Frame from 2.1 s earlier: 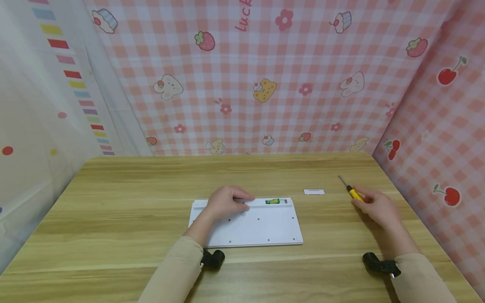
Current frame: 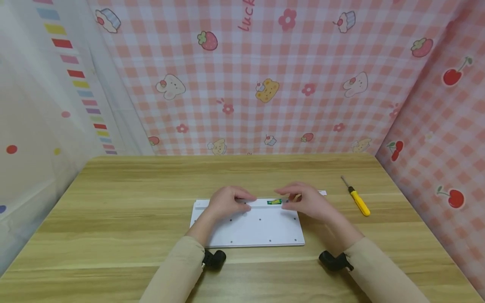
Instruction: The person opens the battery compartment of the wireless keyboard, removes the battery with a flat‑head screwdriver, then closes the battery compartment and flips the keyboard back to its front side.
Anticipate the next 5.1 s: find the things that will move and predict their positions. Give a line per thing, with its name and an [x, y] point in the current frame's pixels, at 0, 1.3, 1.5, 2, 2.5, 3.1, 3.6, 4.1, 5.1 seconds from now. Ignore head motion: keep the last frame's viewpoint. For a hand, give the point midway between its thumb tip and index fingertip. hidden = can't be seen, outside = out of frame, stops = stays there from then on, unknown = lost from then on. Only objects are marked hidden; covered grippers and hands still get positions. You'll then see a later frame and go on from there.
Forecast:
green and yellow battery: [275, 202] [275, 202] [275, 202] [290, 182] stops
right hand: [276, 197] [273, 199] [275, 199] [288, 180] [286, 180] [286, 180] [292, 180] [307, 184] [312, 190]

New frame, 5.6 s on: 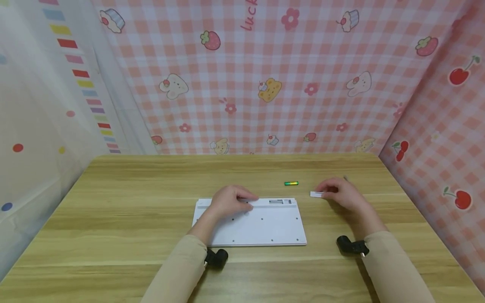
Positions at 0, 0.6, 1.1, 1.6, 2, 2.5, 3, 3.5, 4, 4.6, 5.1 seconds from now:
small white battery cover: [320, 194] [291, 196] [279, 201] [279, 202] [278, 202] [277, 202] hidden hidden hidden hidden hidden
left hand: [254, 201] [254, 200] [254, 200] [254, 200] [254, 200] [254, 200] [254, 200] [280, 208] [300, 219] [300, 224] [305, 212]
right hand: [314, 191] [288, 191] [277, 196] [277, 197] [276, 199] [277, 201] [281, 200] [295, 200] [310, 200] [314, 199] [317, 192]

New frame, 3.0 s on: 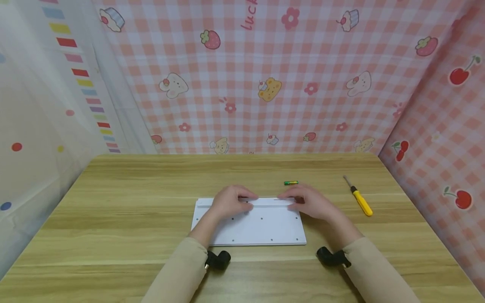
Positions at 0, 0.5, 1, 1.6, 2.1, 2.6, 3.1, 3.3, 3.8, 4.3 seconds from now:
white wireless keyboard: [248, 221] [248, 221] [248, 221] [248, 221] [251, 215] [261, 203] [256, 187] [250, 183] stops
left hand: [254, 199] [279, 207] [299, 219] [299, 224] [305, 212] [306, 185] [280, 157] [267, 153] [236, 152] [223, 151]
right hand: [281, 200] [295, 200] [310, 200] [313, 199] [317, 192] [306, 188] [289, 190] [283, 193] [279, 196] [281, 197]

